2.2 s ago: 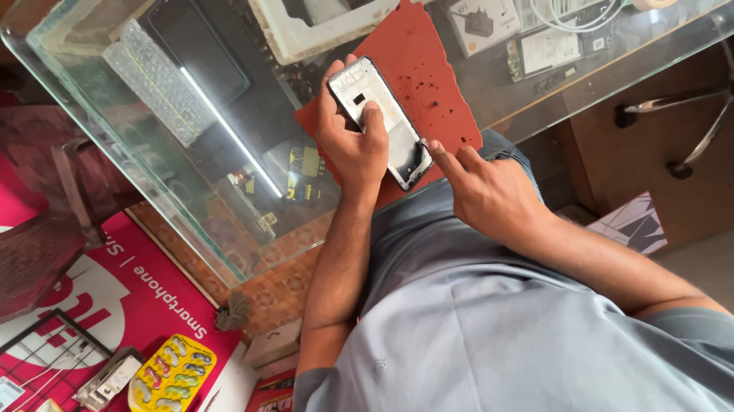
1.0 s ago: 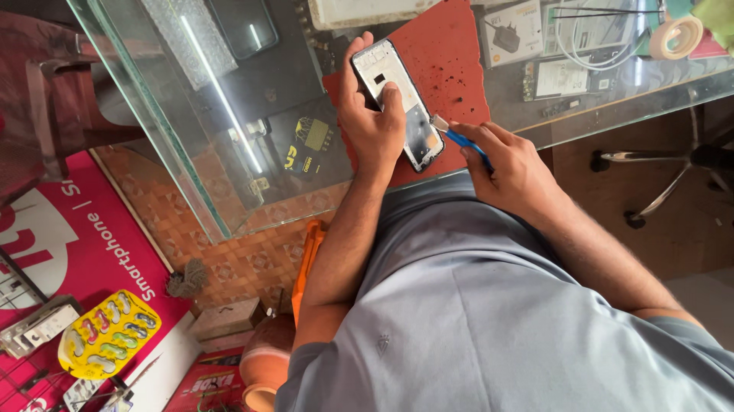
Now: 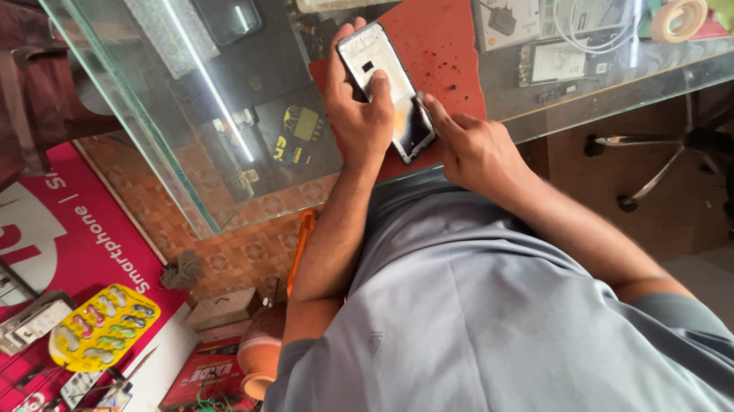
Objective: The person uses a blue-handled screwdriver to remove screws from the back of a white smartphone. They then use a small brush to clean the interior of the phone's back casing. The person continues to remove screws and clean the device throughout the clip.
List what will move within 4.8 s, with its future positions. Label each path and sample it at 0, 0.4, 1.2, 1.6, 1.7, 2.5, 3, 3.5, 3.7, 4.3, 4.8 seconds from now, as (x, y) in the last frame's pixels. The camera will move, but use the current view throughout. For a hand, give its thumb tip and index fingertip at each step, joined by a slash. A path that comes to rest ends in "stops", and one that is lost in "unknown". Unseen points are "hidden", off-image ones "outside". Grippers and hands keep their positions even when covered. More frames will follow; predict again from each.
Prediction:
white smartphone frame: (387, 92) (388, 94) (385, 94) (386, 93) (384, 93) (387, 96) (387, 98) (385, 97) (386, 96) (371, 75) (368, 76)
blue-handled tool: (437, 121) (434, 116) (451, 133) (436, 128) (434, 123) (444, 127) (410, 74) (439, 117) (442, 108) (467, 112) (446, 117)
left hand: (375, 77)/(348, 29) (375, 76)/(348, 27) (373, 77)/(345, 25) (374, 76)/(347, 23) (374, 76)/(348, 23) (376, 80)/(349, 30) (374, 80)/(352, 29) (372, 75)/(344, 23) (373, 76)/(347, 25) (357, 61)/(315, 19) (354, 60)/(318, 14)
right hand: (449, 141)/(426, 97) (447, 135)/(426, 92) (459, 143)/(440, 104) (446, 138)/(425, 100) (446, 136)/(427, 98) (441, 125)/(425, 104) (420, 90)/(403, 62) (439, 120)/(418, 80) (448, 119)/(426, 82) (467, 121)/(446, 85) (455, 126)/(424, 93)

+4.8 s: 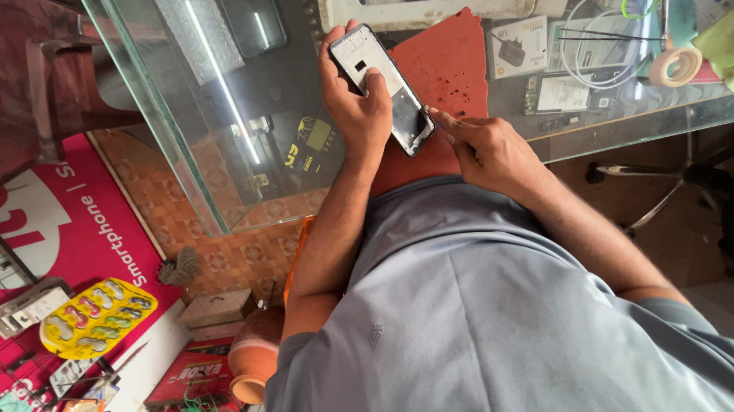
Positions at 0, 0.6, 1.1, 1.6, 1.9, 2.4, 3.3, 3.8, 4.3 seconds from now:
blue-handled tool: (451, 133) (461, 136) (458, 118) (460, 132) (450, 134) hidden hidden hidden hidden
right hand: (459, 142)/(432, 110) (467, 145)/(438, 112) (469, 135)/(433, 96) (459, 137)/(430, 104) (459, 143)/(432, 107) (441, 119)/(412, 83) (432, 112)/(405, 72) (436, 113)/(408, 73) (407, 81)/(385, 28)

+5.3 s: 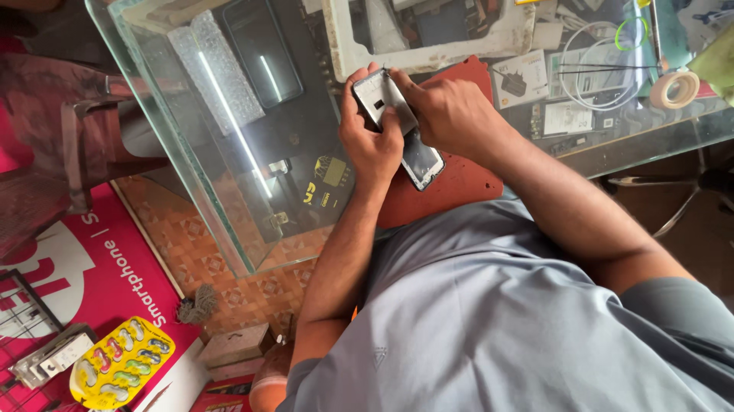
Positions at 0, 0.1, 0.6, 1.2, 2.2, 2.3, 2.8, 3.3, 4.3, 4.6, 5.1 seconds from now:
white smartphone frame: (398, 128) (399, 129) (398, 131) (397, 130) (427, 123) (427, 123) (427, 123) (427, 123) (439, 89) (440, 95) (436, 125)
blue-handled tool: hidden hidden hidden hidden (503, 150) (503, 151) (502, 148) (509, 133) (626, 95) (617, 94) (559, 108)
left hand: (387, 110)/(363, 67) (388, 111)/(364, 67) (388, 111)/(367, 69) (387, 112)/(368, 70) (437, 121)/(418, 86) (466, 145)/(446, 102) (476, 137)/(466, 130) (400, 112)/(396, 121) (468, 121)/(431, 61) (462, 142)/(445, 62) (455, 103)/(449, 95)
right hand: (414, 111)/(389, 62) (438, 134)/(414, 96) (406, 114)/(380, 68) (416, 114)/(394, 69) (516, 144)/(484, 137) (517, 146)/(484, 140) (516, 146)/(490, 140) (520, 133)/(500, 119) (643, 86)/(628, 63) (634, 88)/(616, 69) (564, 102)/(549, 81)

